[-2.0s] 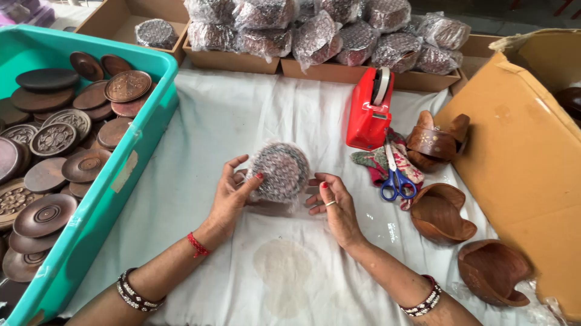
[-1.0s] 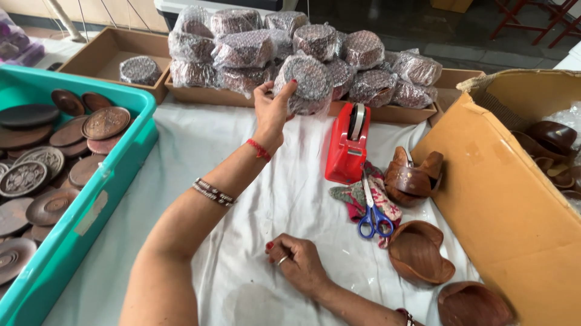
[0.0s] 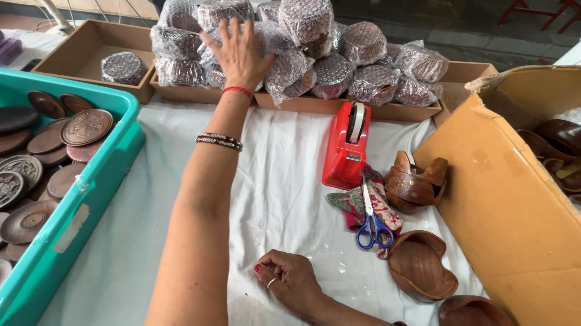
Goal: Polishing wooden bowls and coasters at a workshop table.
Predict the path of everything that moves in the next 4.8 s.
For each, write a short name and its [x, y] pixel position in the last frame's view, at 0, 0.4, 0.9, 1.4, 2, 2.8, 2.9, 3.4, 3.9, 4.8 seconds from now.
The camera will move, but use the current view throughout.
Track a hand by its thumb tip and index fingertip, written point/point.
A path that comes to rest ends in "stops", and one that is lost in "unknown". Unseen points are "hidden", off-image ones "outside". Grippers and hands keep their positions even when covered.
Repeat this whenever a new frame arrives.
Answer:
round bubble-wrapped bundle: [245, 42] [236, 41] [234, 31] [276, 219] [275, 245] [284, 258] [283, 257] [285, 255] [280, 250] [260, 223]
left hand: [269, 50]/[248, 22] [261, 71]/[242, 29] [232, 39]/[206, 25] [241, 211]/[257, 202] [256, 253]/[259, 204] [267, 271]/[278, 264] [270, 275]/[280, 269] [260, 278]/[275, 270] [273, 274]/[265, 217] [265, 268]/[279, 262]
right hand: [258, 269]/[259, 270] [259, 273]/[259, 274] [262, 272]/[263, 273] [297, 255]/[311, 214] [281, 272]/[292, 232] [289, 276]/[306, 243] [289, 275]/[300, 253] [290, 275]/[292, 267] [291, 272]/[294, 263] [304, 256]/[292, 232]

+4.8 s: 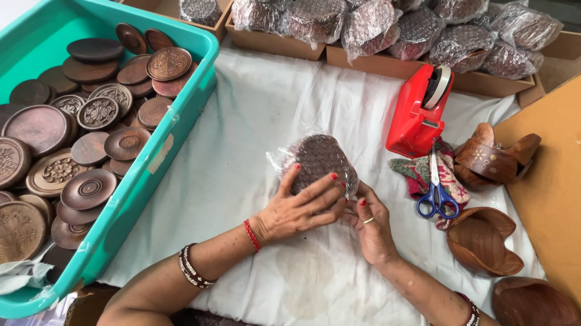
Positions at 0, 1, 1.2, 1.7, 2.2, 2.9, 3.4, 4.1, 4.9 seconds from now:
round bubble-wrapped bundle: [320, 168] [334, 175] [331, 176] [332, 177] [333, 177] [297, 113] outside outside outside
left hand: [323, 208]/[337, 204] [314, 171]/[303, 139] [313, 167]/[302, 140] [312, 168]/[314, 156] [310, 168]/[312, 167] [276, 119]/[286, 124] outside outside outside
right hand: [364, 201]/[348, 181] [353, 195]/[363, 174] [353, 196]/[362, 175] [352, 198]/[362, 176] [353, 198]/[360, 174] [356, 190]/[347, 175] [332, 205]/[332, 183] [331, 204]/[329, 191] [332, 209]/[329, 197]

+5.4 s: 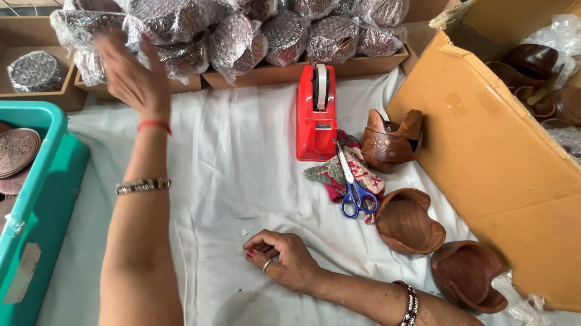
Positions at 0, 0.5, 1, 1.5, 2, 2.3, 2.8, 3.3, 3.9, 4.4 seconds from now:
left hand: [139, 43]/[125, 39] [235, 137]/[229, 122] [242, 179]/[234, 154] [247, 233]/[244, 203] [239, 238]/[246, 214] [237, 241]/[247, 225] [234, 243]/[239, 231] [235, 242]/[241, 229] stops
right hand: [252, 258]/[248, 250] [254, 263]/[251, 258] [255, 264]/[251, 258] [246, 278]/[248, 277] outside/[239, 316] outside unknown

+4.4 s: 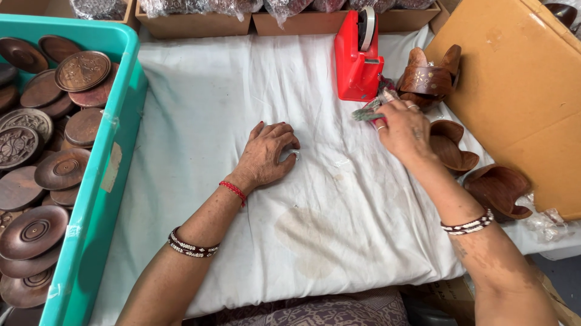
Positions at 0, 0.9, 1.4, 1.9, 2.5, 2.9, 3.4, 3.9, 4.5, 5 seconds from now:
pink and green floral cloth: [377, 108] [327, 147] [328, 154] [328, 154] [328, 153] [329, 154] [316, 138] [272, 125] [307, 165] [306, 152]
wooden holder with floral inlay: [429, 75] [429, 75] [428, 73] [439, 77] [479, 139] stops
small brown wooden bowl: [419, 100] [419, 100] [419, 100] [419, 100] [419, 100] [419, 100] [400, 90] [302, 104] [304, 113] [277, 109]
left hand: [291, 159]/[294, 150] [310, 170]/[311, 152] [310, 163]/[303, 152] [310, 162]/[303, 152] [310, 163]/[302, 153] [310, 162]/[303, 152] [282, 124]/[286, 130] [261, 119]/[261, 123] [291, 140]/[287, 113] [281, 130]/[274, 123]
right hand: [379, 122]/[381, 114] [318, 173]/[319, 160] [417, 76]/[429, 53] [420, 102]/[440, 81] [458, 153]/[489, 141] [419, 105]/[431, 89] [398, 109]/[405, 103] [318, 124]/[315, 92] [304, 199]/[298, 159] [310, 181]/[313, 159]

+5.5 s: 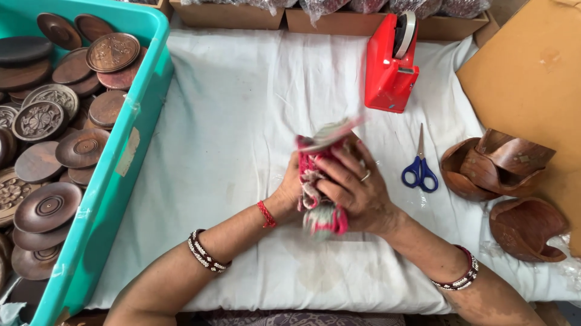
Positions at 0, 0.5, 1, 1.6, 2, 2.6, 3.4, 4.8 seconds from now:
pink and green floral cloth: [322, 177] [360, 135] [346, 171] [364, 170] [379, 134] [350, 141] [373, 117] [355, 131]
small brown wooden bowl: [350, 152] [332, 152] [328, 160] [346, 181] [382, 210] [373, 183] [332, 151] [339, 160]
left hand: [325, 159]/[328, 145] [345, 185]/[359, 160] [333, 166]/[333, 131] [350, 204]/[345, 188] [364, 241]/[374, 217] [361, 211]/[359, 195] [339, 177]/[337, 158] [338, 190]/[339, 175]
right hand: [314, 207]/[328, 173] [373, 135]/[368, 125] [324, 196]/[338, 164] [357, 202]/[362, 159] [386, 130]/[395, 117] [350, 157]/[359, 132] [362, 128]/[365, 119] [357, 126]/[344, 124]

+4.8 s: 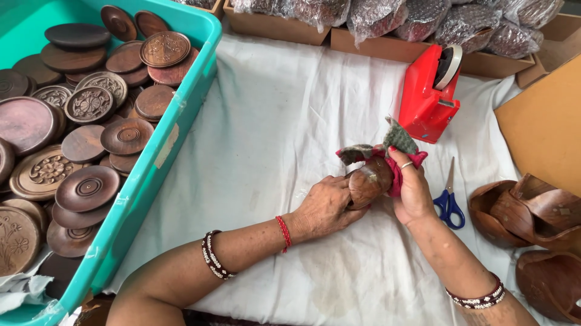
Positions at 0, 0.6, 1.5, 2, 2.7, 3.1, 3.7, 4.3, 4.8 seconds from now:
pink and green floral cloth: [390, 156] [375, 165] [391, 155] [352, 183] [342, 191] [393, 160] [386, 158] [358, 180] [340, 202]
small brown wooden bowl: [369, 182] [364, 186] [369, 182] [354, 207] [362, 194] [367, 187] [366, 184] [356, 203] [379, 175]
right hand: [393, 151]/[379, 147] [372, 169]/[371, 154] [390, 154]/[379, 146] [350, 194]/[355, 172] [337, 205]/[344, 183] [392, 155]/[378, 151] [382, 162]/[378, 146] [352, 195]/[360, 169] [329, 221]/[330, 200]

